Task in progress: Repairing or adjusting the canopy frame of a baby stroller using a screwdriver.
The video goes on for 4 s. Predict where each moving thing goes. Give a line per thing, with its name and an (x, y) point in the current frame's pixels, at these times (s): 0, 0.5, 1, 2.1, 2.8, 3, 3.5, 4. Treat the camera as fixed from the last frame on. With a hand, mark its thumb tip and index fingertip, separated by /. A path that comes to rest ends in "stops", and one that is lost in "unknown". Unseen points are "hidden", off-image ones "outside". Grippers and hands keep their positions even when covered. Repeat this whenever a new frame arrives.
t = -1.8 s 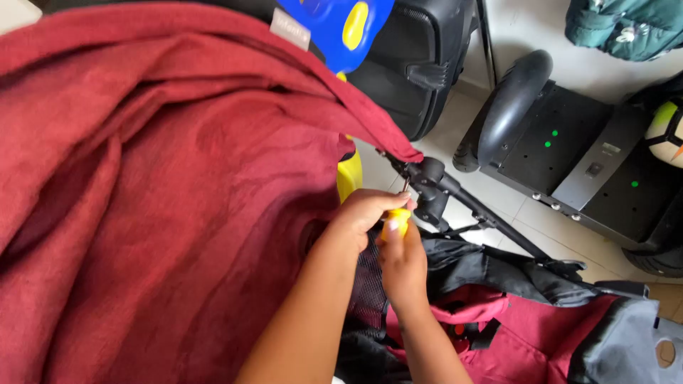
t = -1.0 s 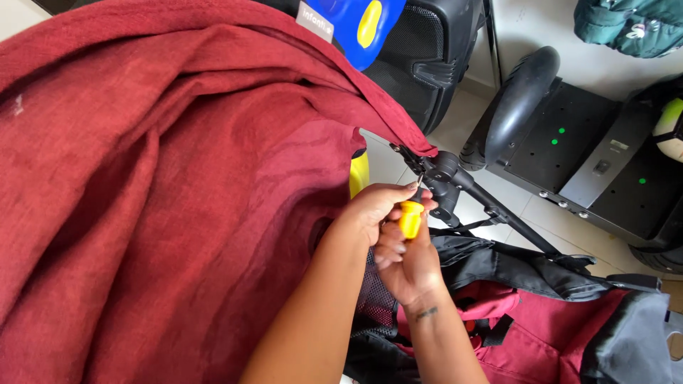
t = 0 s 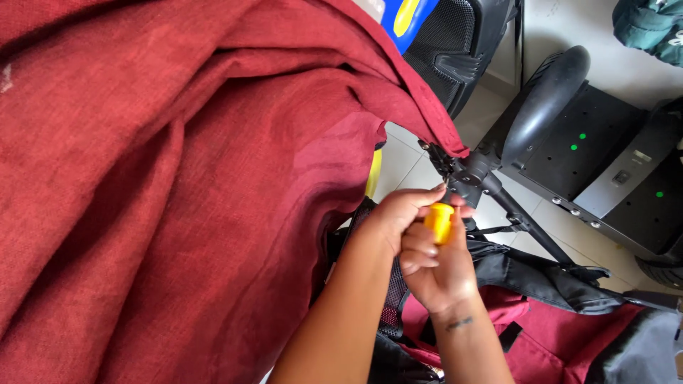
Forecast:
stubby yellow-handled screwdriver: (441, 217) (446, 215) (442, 212) (460, 250) (468, 264) (471, 266) (445, 230) (451, 210)
red fabric stroller canopy: (192, 171) (192, 171) (192, 171) (193, 218) (198, 222) (189, 206) (218, 146) (218, 146)
left hand: (445, 184)/(462, 203) (447, 179)/(463, 195) (443, 184)/(457, 199) (453, 179)/(431, 148) (451, 167)/(441, 132) (452, 159)/(440, 143) (419, 149)/(423, 152) (449, 151)/(445, 149)
right hand: (456, 209)/(428, 214) (464, 206)/(432, 212) (460, 203)/(427, 209) (471, 236)/(460, 256) (483, 248)/(462, 266) (486, 250)/(459, 269) (445, 241)/(430, 245) (454, 211)/(431, 200)

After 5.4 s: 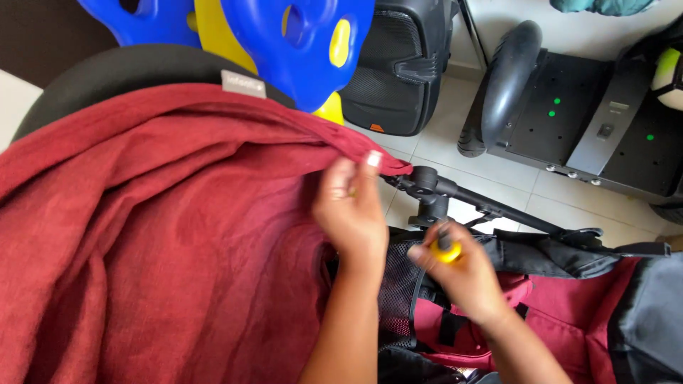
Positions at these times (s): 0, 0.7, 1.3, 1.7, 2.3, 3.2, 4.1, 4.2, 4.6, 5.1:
stubby yellow-handled screwdriver: (445, 246) (395, 245) (390, 232) (390, 234) (388, 234) (391, 224) (405, 241) (418, 246) (435, 245) (400, 237)
red fabric stroller canopy: (176, 229) (169, 231) (174, 223) (190, 219) stops
left hand: (370, 157)/(365, 168) (349, 148)/(360, 156) (364, 155)/(358, 155) (365, 189)/(364, 186) (392, 198)/(402, 206) (400, 190)/(406, 194) (393, 183)/(390, 187) (390, 181)/(386, 186) (394, 182)/(393, 189) (385, 185)/(406, 190)
right hand: (414, 253)/(428, 246) (378, 257)/(380, 238) (384, 234)/(383, 220) (383, 237)/(382, 222) (387, 232)/(380, 230) (406, 233)/(384, 229) (412, 245)/(394, 237) (424, 249)/(407, 240) (443, 247)/(424, 241) (404, 241)/(392, 230)

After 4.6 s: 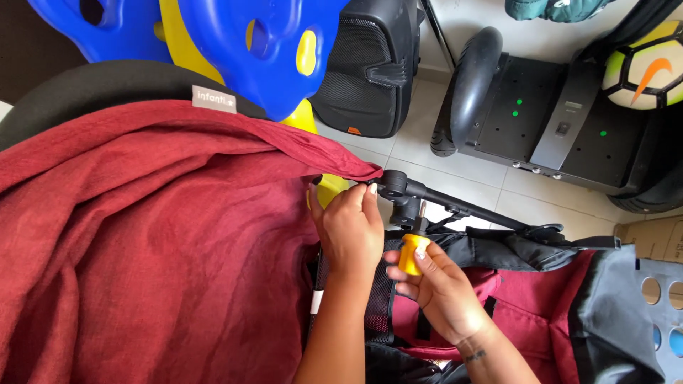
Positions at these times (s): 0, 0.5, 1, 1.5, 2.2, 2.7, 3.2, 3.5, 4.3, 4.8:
stubby yellow-handled screwdriver: (415, 246) (380, 240) (379, 233) (386, 232) (366, 230) (376, 228) (378, 232) (383, 234) (372, 235) (392, 247)
left hand: (372, 186)/(371, 193) (364, 188)/(385, 193) (371, 187)/(391, 190) (382, 192)/(392, 201) (379, 198)/(385, 203) (385, 200)/(389, 203) (380, 197)/(395, 199) (396, 213)/(394, 211) (376, 194)/(386, 198) (385, 189)/(386, 192)
right hand: (422, 249)/(404, 243) (384, 245)/(372, 234) (387, 230)/(368, 223) (395, 216)/(373, 222) (376, 219)/(362, 223) (371, 226)/(366, 227) (383, 246)/(373, 228) (371, 249)/(382, 227) (380, 239)/(368, 229) (376, 246)/(377, 237)

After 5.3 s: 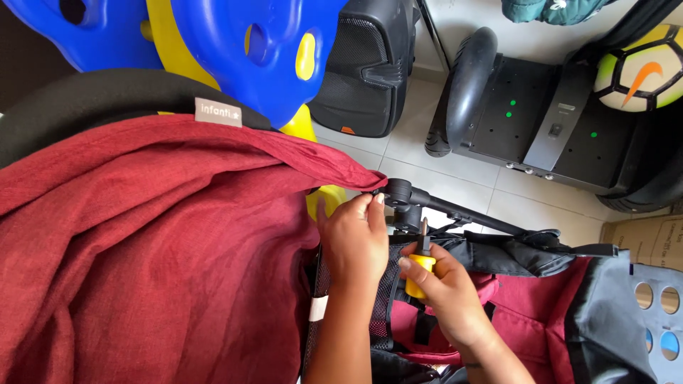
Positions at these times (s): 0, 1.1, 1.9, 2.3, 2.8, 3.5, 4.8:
stubby yellow-handled screwdriver: (420, 267) (354, 182) (363, 168) (366, 178) (380, 167) (441, 223) (445, 299)
red fabric stroller canopy: (158, 245) (146, 243) (158, 301) (161, 298) (166, 282) (167, 258) (167, 258)
left hand: (379, 196)/(377, 204) (304, 200)/(312, 192) outside (80, 178)/(78, 188) (113, 159)/(130, 178) (155, 271)/(172, 233) (364, 200)/(361, 193)
right hand: (408, 263)/(405, 253) (349, 185)/(352, 168) (341, 201)/(338, 186) (341, 206)/(358, 191) (351, 195)/(372, 179) (414, 219)/(422, 221) (436, 308)/(438, 278)

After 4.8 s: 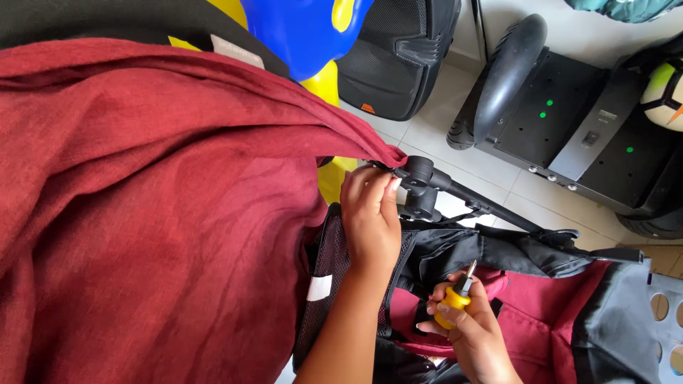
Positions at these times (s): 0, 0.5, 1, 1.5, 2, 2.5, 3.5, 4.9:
stubby yellow-handled screwdriver: (455, 301) (454, 302) (430, 296) (397, 247) (390, 236) (388, 233) stops
left hand: (394, 181)/(391, 172) (396, 184)/(392, 176) (396, 181)/(395, 179) (397, 180)/(405, 184) (388, 183)/(397, 187) (387, 181)/(398, 184) (388, 186)/(409, 192) (392, 191)/(418, 196)
right hand: (444, 308)/(450, 278) (442, 310)/(447, 281) (419, 329)/(416, 267) (393, 254)/(400, 230) (392, 241)/(388, 221) (398, 233)/(383, 216) (412, 230)/(393, 214) (394, 241)/(385, 217)

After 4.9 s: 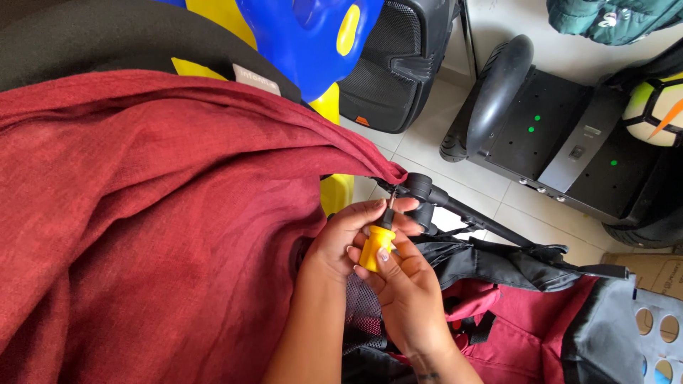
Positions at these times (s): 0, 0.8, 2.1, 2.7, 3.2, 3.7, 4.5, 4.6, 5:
right hand: (383, 251)/(374, 228) (372, 254)/(380, 230) (398, 223)/(373, 225) (391, 227)/(372, 240) (387, 227)/(366, 232) (397, 231)/(374, 241) (382, 228)/(372, 238) (393, 221)/(372, 231) (390, 218)/(368, 226)

